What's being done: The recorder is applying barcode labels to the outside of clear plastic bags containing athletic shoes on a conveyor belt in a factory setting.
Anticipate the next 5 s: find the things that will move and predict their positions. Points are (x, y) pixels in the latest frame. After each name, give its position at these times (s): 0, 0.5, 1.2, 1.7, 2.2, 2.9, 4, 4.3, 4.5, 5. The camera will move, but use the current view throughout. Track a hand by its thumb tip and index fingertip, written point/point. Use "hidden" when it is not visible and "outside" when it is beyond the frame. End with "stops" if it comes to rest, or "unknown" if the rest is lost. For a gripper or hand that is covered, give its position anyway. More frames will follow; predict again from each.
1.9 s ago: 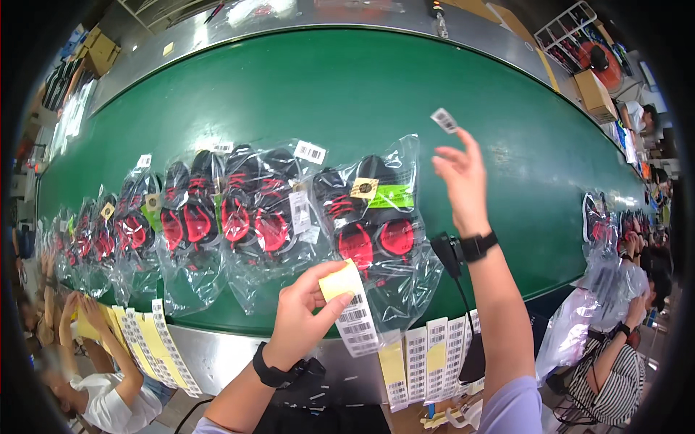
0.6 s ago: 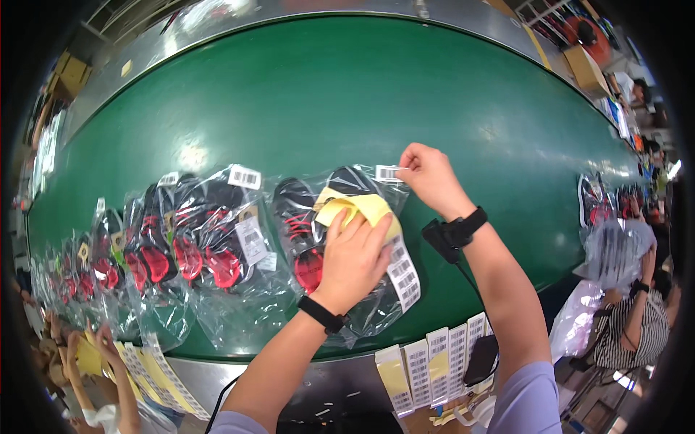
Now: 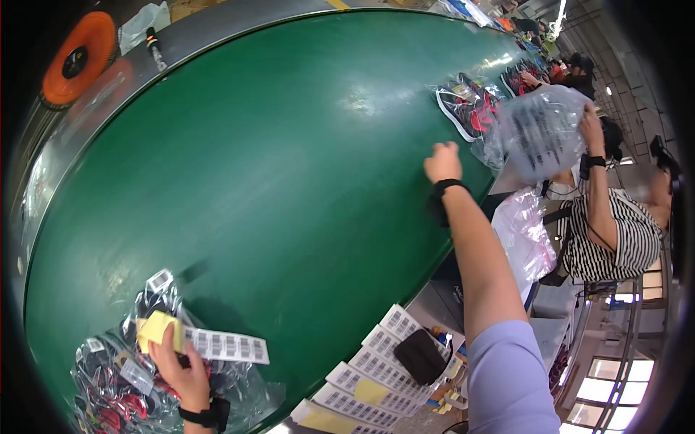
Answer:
barcode label strip with yellow backing: (195, 342) (184, 349) (152, 407) outside outside (248, 430) (219, 370) (215, 371) (213, 390) (231, 427)
bagged pair of black and red shoes: (179, 353) (162, 362) (140, 404) stops
bagged pair of black and red shoes: (469, 111) (461, 111) (238, 307) (238, 307) (238, 307) (238, 307) (197, 348) (194, 347) (202, 341) (194, 353)
white barcode sticker: hidden hidden hidden hidden outside (242, 433) (235, 255) (233, 249) (234, 253) (216, 300)
left hand: (185, 349)/(169, 327) (169, 356)/(156, 340) (129, 406)/(124, 394) outside outside (253, 433)/(235, 415) (221, 369)/(207, 354) (212, 370)/(200, 355) (205, 388)/(188, 370) (213, 426)/(207, 408)
right hand: (434, 158)/(435, 150) (460, 154)/(462, 156) (216, 433)/(211, 426) outside outside (258, 430)/(256, 431) (246, 297)/(252, 254) (234, 297)/(247, 253) (246, 299)/(251, 255) (224, 288)/(224, 289)

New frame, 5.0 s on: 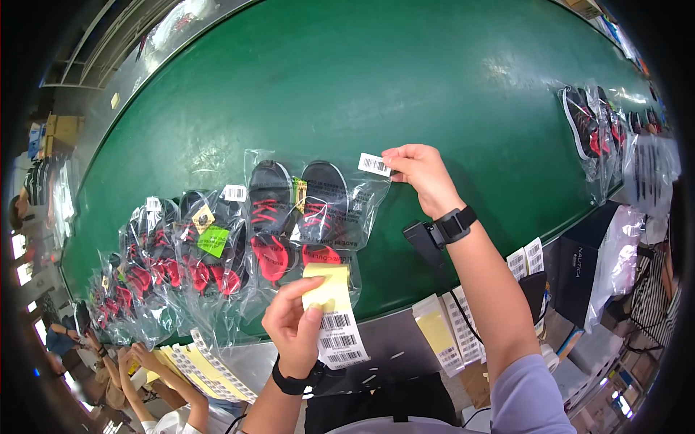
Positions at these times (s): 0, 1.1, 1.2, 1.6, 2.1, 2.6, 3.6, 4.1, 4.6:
barcode label strip with yellow backing: (333, 312) (333, 220) (341, 231) (370, 271) (381, 313) (383, 276) (407, 228) (392, 251) (399, 266)
bagged pair of black and red shoes: (301, 222) (261, 237) stops
bagged pair of black and red shoes: (583, 125) (580, 129) (579, 124) (419, 181) (419, 181) (419, 181) (419, 181) (394, 191) (434, 189)
white barcode sticker: (375, 165) (317, 177) stops
white barcode sticker: hidden hidden hidden hidden (384, 334) (412, 297) (480, 182) (458, 119) (475, 135)
white barcode sticker: hidden hidden hidden hidden hidden hidden (441, 226) (418, 248) (426, 265)
left hand: (312, 305)/(311, 280) (312, 206)/(314, 197) (326, 228)/(325, 215) (350, 293)/(353, 280) (383, 321)/(382, 303) (379, 309)/(363, 270) (429, 235)/(428, 236) (408, 258)/(408, 255) (413, 272)/(416, 268)
right hand: (386, 158)/(383, 159) (574, 157)/(574, 151) (574, 150)/(571, 145) (419, 290)/(419, 265) (403, 314)/(409, 309) (453, 255)/(456, 248) (461, 173)/(463, 172) (439, 115)/(442, 117) (517, 128)/(520, 119)

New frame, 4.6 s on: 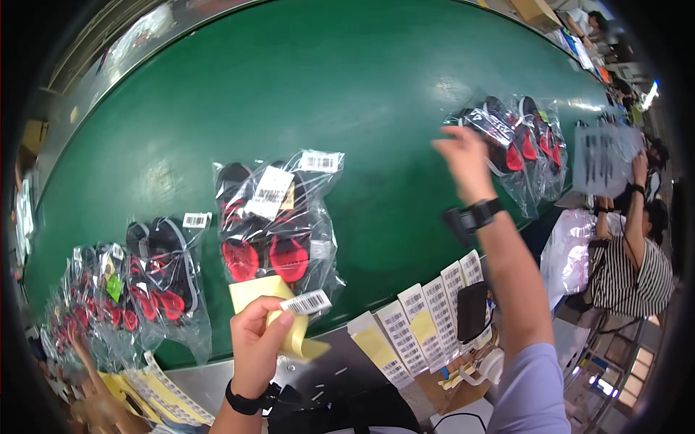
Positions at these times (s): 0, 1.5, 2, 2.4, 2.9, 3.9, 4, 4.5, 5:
barcode label strip with yellow backing: (274, 306) (338, 306) (346, 300) (339, 304) (343, 308) (376, 268) (370, 271) (367, 267) (369, 275)
bagged pair of black and red shoes: (489, 141) (489, 141) (359, 214) (356, 215) (285, 202) stops
bagged pair of black and red shoes: (538, 136) (538, 136) (538, 136) (538, 136) (538, 136) (530, 147) (494, 154) (371, 187) (371, 187)
white barcode sticker: (306, 304) hidden (415, 135) (403, 150) (322, 141) stops
left hand: (289, 313)/(292, 308) (330, 299)/(297, 253) (343, 290)/(339, 262) (334, 293)/(333, 268) (341, 298)/(340, 276) (361, 259)/(357, 237) (355, 265)/(351, 242) (369, 289)/(364, 263) (374, 288)/(365, 261)
right hand: (437, 145)/(443, 135) (429, 268)/(441, 266) (421, 126)/(418, 128) (410, 141)/(411, 143) (423, 180)/(435, 164) (518, 151)/(517, 150) (480, 156)/(477, 152) (390, 301)/(396, 302) (416, 277)/(423, 274)

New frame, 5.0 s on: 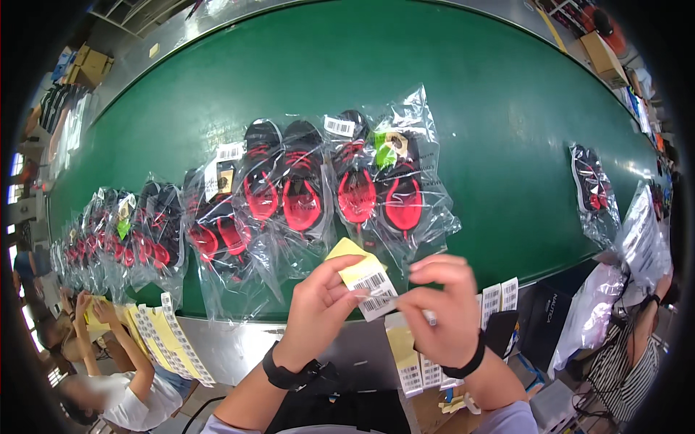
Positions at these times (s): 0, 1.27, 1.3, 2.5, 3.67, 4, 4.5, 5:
barcode label strip with yellow backing: (362, 277) (373, 161) (371, 162) (362, 173) (433, 286) (444, 275) (432, 230) (447, 171)
bagged pair of black and red shoes: (382, 182) (376, 182) (376, 184) (365, 186) (371, 183) stops
bagged pair of black and red shoes: (592, 187) (592, 187) (592, 187) (538, 191) (451, 181) (451, 181) (451, 181) (433, 177)
white barcode sticker: hidden (443, 125) (440, 127) (422, 137) hidden hidden hidden hidden
white barcode sticker: hidden hidden hidden hidden (464, 289) (482, 281) (537, 151) (524, 142)
white barcode sticker: hidden hidden hidden hidden hidden hidden (438, 234) (488, 203)
left hand: (363, 291)/(361, 261) (419, 198)/(420, 173) (418, 197)/(420, 173) (391, 193)/(390, 193) (431, 292)/(433, 274) (440, 288)/(443, 270) (431, 222)/(426, 195) (484, 211)/(483, 180)
right hand: (406, 290)/(412, 289) (459, 127)/(458, 126) (452, 128)/(452, 127) (513, 192)/(512, 183) (448, 286)/(455, 284) (461, 282)/(467, 279) (505, 163)/(519, 156) (492, 160)/(508, 147)

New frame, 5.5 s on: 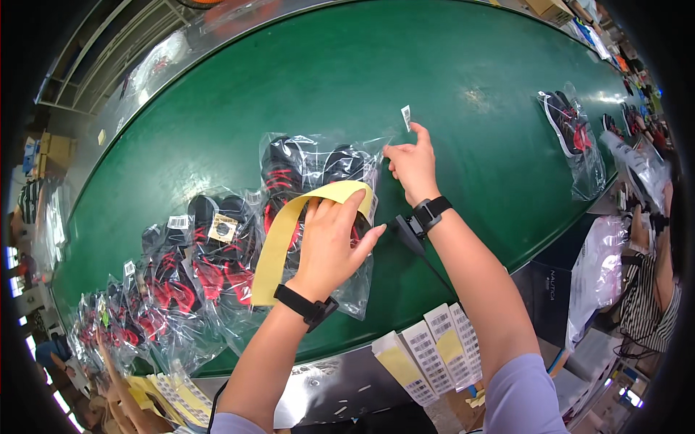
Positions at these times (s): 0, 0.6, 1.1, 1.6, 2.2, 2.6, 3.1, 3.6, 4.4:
barcode label strip with yellow backing: (295, 208) (293, 210) (296, 208) (298, 215) (303, 212) (329, 230) (263, 211) (303, 269) (332, 293)
bagged pair of black and red shoes: (317, 206) (312, 207) (310, 209) (306, 213) (301, 222) (247, 237) stops
bagged pair of black and red shoes: (568, 128) (568, 128) (568, 128) (568, 128) (568, 128) (568, 128) (556, 136) (365, 245) (365, 245)
white barcode sticker: (406, 117) (407, 121) (395, 118) (398, 131) (367, 169) (303, 177) stops
white barcode sticker: hidden hidden hidden hidden hidden (388, 242) (342, 213) (372, 335) (388, 328)
left hand: (378, 229)/(361, 191) (376, 223)/(358, 188) (374, 225)/(357, 194) (372, 234)/(360, 209) (360, 237)/(350, 215) (369, 255)/(365, 229) (314, 220)/(313, 209) (340, 313)/(346, 306) (385, 330)/(389, 316)
right hand: (385, 149)/(409, 124) (391, 154)/(413, 132) (378, 156)/(400, 129) (401, 163)/(408, 143) (374, 168)/(377, 171) (451, 146)/(456, 148) (559, 163)/(556, 160) (372, 341)/(368, 335) (407, 324)/(406, 322)

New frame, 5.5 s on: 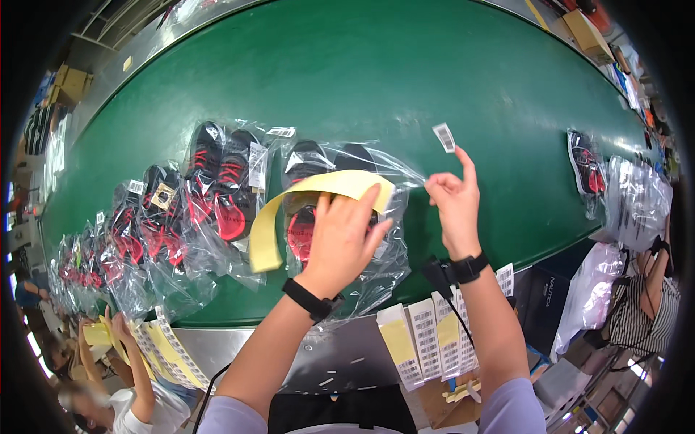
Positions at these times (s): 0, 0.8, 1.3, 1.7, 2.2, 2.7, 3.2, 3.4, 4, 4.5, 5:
barcode label strip with yellow backing: (315, 183) (317, 199) (320, 196) (321, 195) (326, 296) (256, 388) (255, 381) hidden hidden hidden hidden
bagged pair of black and red shoes: (337, 217) (333, 214) (334, 212) (336, 213) (306, 230) (279, 179) (247, 202) stops
white barcode sticker: (444, 137) (388, 183) (404, 167) (408, 170) (352, 199) (321, 132) (294, 126) stops
left hand: (383, 225)/(376, 190) (376, 249)/(374, 214) (384, 245)/(382, 210) (384, 243)/(382, 211) (353, 377)/(351, 377) (267, 397)/(271, 400) (263, 386)/(262, 386) (276, 381)/(275, 382) (364, 359)/(362, 349) (421, 317)/(429, 300) (422, 317)/(438, 299)
right hand: (428, 181)/(452, 150) (412, 186)/(410, 184) (422, 167)/(420, 167) (416, 172)/(417, 164) (355, 286)/(358, 244) (327, 188)/(330, 152) (315, 314)/(306, 302) (328, 332)/(320, 326) (434, 338)/(433, 333) stops

